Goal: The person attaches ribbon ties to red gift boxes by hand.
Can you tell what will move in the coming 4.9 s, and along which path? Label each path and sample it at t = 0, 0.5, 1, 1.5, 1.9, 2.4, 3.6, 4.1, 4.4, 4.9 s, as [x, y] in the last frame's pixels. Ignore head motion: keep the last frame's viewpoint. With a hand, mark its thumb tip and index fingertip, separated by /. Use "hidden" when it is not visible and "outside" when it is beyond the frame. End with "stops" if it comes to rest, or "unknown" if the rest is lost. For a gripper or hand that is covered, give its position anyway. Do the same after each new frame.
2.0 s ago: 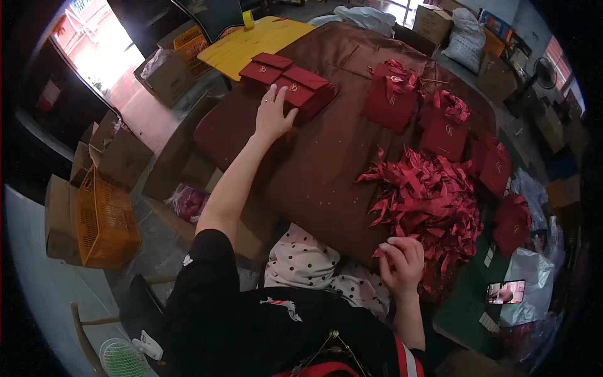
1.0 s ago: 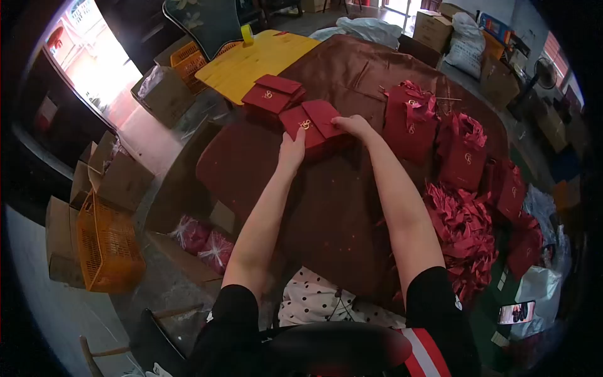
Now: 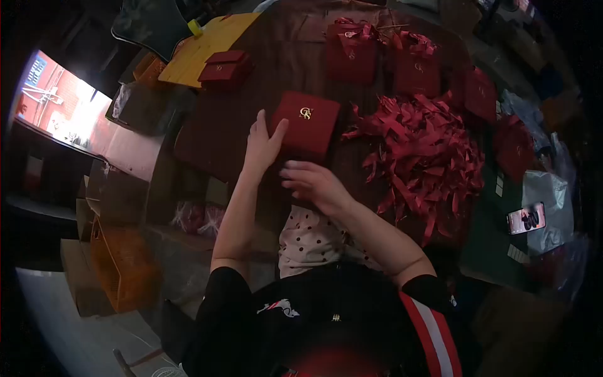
stack of flat red gift bags: [306, 125] [308, 104] stops
red gift bag with gold logo: hidden hidden hidden [329, 144] [327, 154] [328, 176] [341, 205] [344, 210] stops
red satin ribbon: hidden hidden hidden hidden [382, 203] [379, 248] hidden hidden hidden hidden
left hand: [285, 122]/[260, 110] [294, 104]/[278, 99] [328, 155]/[321, 129] [324, 144]/[325, 122] [330, 139]/[328, 117] [324, 153]/[315, 142] [328, 188]/[325, 173] [329, 187]/[327, 174] [335, 187]/[333, 173] [334, 189]/[332, 176]
right hand: [291, 169]/[288, 165] [318, 127]/[330, 118] [388, 191]/[386, 185] [370, 188]/[368, 185] [396, 184]/[401, 179] [382, 171]/[386, 160] [335, 181]/[338, 177] [333, 183]/[334, 179] [339, 189]/[342, 180] [338, 183]/[339, 181]

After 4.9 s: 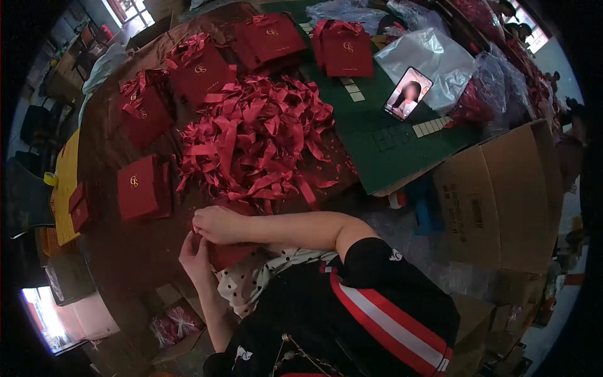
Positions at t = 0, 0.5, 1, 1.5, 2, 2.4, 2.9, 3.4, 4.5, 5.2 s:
red gift bag with gold logo: [231, 243] [229, 238] [229, 246] [221, 238] [219, 241] [220, 242] [218, 241] [210, 241] [192, 242] [198, 244]
left hand: [205, 237]/[197, 228] [205, 237]/[197, 230] [204, 239]/[193, 233] [199, 235]/[193, 226] [201, 236]/[196, 230] [204, 236]/[195, 230] [203, 237]/[191, 229] [196, 242]/[190, 230] [181, 242]/[168, 235] [182, 242]/[175, 236]
right hand: [200, 232]/[201, 230] [206, 235]/[203, 229] [200, 230]/[202, 228] [200, 228]/[200, 223] [198, 226]/[198, 222] [202, 230]/[200, 227] [198, 228]/[200, 225] [196, 228]/[195, 225] [198, 231]/[196, 228] [186, 236]/[187, 231]

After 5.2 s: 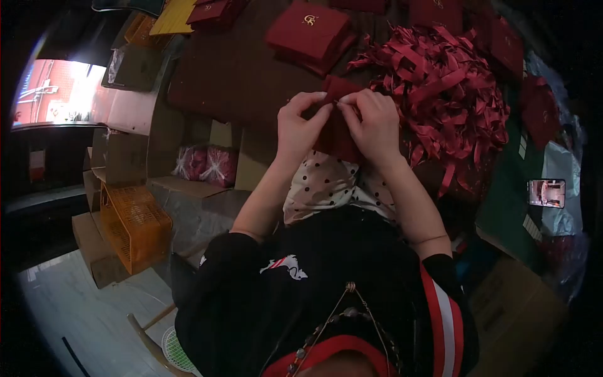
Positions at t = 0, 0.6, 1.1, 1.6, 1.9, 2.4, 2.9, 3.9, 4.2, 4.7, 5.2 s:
red gift bag with gold logo: [343, 123] [348, 124] [340, 121] [340, 118] [349, 116] [346, 110] [344, 107] [346, 109] [348, 109] [354, 112] [354, 113]
red satin ribbon: hidden hidden hidden [310, 93] [334, 104] [339, 99] [320, 88] [312, 88] [312, 87] [317, 90] [328, 102]
left hand: [328, 106]/[324, 96] [328, 115]/[334, 97] [319, 94]/[323, 88] [293, 95]/[281, 78] [335, 129]/[318, 107] [332, 121]/[306, 107] [316, 121]/[305, 109] [307, 119]/[310, 109] [314, 120]/[318, 113] [305, 118]/[307, 113] [321, 145]/[336, 128]
right hand: [343, 105]/[348, 103] [349, 103]/[351, 100] [343, 114]/[346, 85] [350, 105]/[352, 82] [384, 145]/[369, 140] [365, 155]/[362, 148] [326, 114]/[328, 109] [327, 121]/[323, 115] [325, 117]/[328, 110] [333, 121]/[343, 107] [352, 116]/[362, 109]

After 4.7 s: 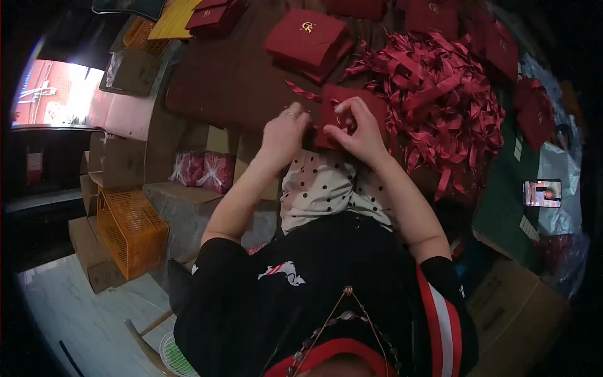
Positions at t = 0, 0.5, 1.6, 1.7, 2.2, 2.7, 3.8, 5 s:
red gift bag with gold logo: [351, 119] [351, 119] [333, 127] [331, 128] [328, 129] [329, 131] [342, 122] [322, 113]
red satin ribbon: [315, 97] [325, 108] [268, 136] [268, 136] [268, 133] [273, 131] hidden [277, 102]
red satin ribbon: hidden hidden [357, 129] [331, 152] hidden hidden [333, 104] [321, 97]
left hand: [302, 125]/[304, 120] [318, 151]/[333, 134] [326, 130]/[296, 110] [323, 129]/[298, 109] [317, 124]/[302, 102] [319, 126]/[310, 106] [316, 104]/[318, 98] [300, 129]/[287, 106]
right hand: [330, 127]/[341, 114] [349, 122]/[359, 116] [334, 121]/[334, 112] [322, 112]/[321, 102] [324, 110]/[329, 105] [325, 116]/[330, 112] [337, 124]/[337, 95] [377, 121]/[375, 115]

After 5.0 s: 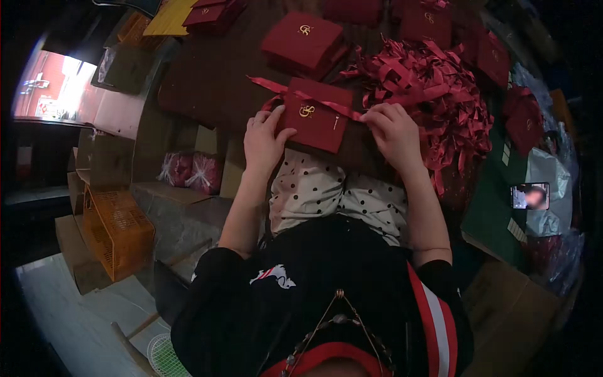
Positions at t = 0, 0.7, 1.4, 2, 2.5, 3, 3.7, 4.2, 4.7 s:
red satin ribbon: [271, 103] [267, 105] [268, 105] [276, 104] [276, 109] [274, 114] stops
red satin ribbon: [316, 99] [314, 98] [314, 100] [300, 96] [304, 98] [299, 104] stops
left hand: [292, 130]/[281, 107] [294, 132]/[275, 124] [295, 130]/[273, 125] [295, 128]/[284, 124] [295, 133]/[290, 125] [294, 141]/[294, 133] [291, 141]/[293, 128] [298, 144]/[297, 134] [287, 140]/[290, 134]
right hand: [370, 125]/[368, 119] [374, 94]/[373, 85] [355, 109]/[371, 114] [310, 130]/[313, 124] [307, 129]/[309, 125] [304, 135]/[307, 130] [306, 135]/[308, 127] [310, 139]/[310, 126] [305, 143]/[308, 118]

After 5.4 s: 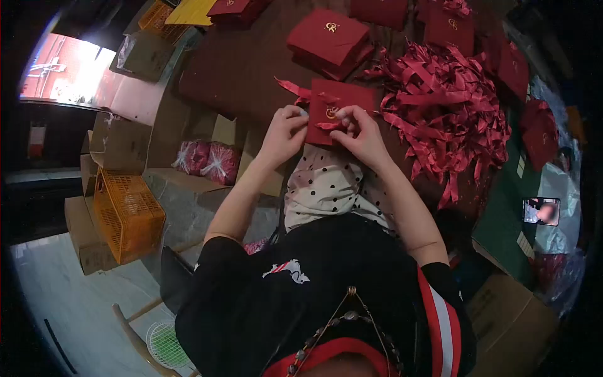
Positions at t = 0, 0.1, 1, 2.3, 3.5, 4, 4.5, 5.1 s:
red gift bag with gold logo: [339, 112] [341, 110] [339, 113] [249, 64] stops
red satin ribbon: [300, 101] [301, 98] [287, 107] [226, 98] stops
red satin ribbon: [328, 111] [329, 109] [302, 89] [218, 79] stops
red gift bag with gold logo: hidden hidden hidden hidden [343, 120] [353, 121] [349, 139] [346, 140]
red satin ribbon: hidden hidden hidden hidden [407, 100] [391, 101] hidden hidden
left hand: [305, 129]/[307, 118] [306, 127]/[309, 118] [308, 141]/[328, 124] [314, 63]/[319, 36] [369, 156]/[378, 141] [348, 110]/[340, 85] [344, 123]/[335, 105] [340, 130]/[331, 114]
right hand: [334, 135]/[339, 118] [334, 132]/[342, 118] [346, 136]/[355, 133] [362, 157]/[362, 151] [383, 107]/[383, 103] [375, 112]/[377, 111] [356, 111]/[360, 109] [347, 122]/[350, 119]

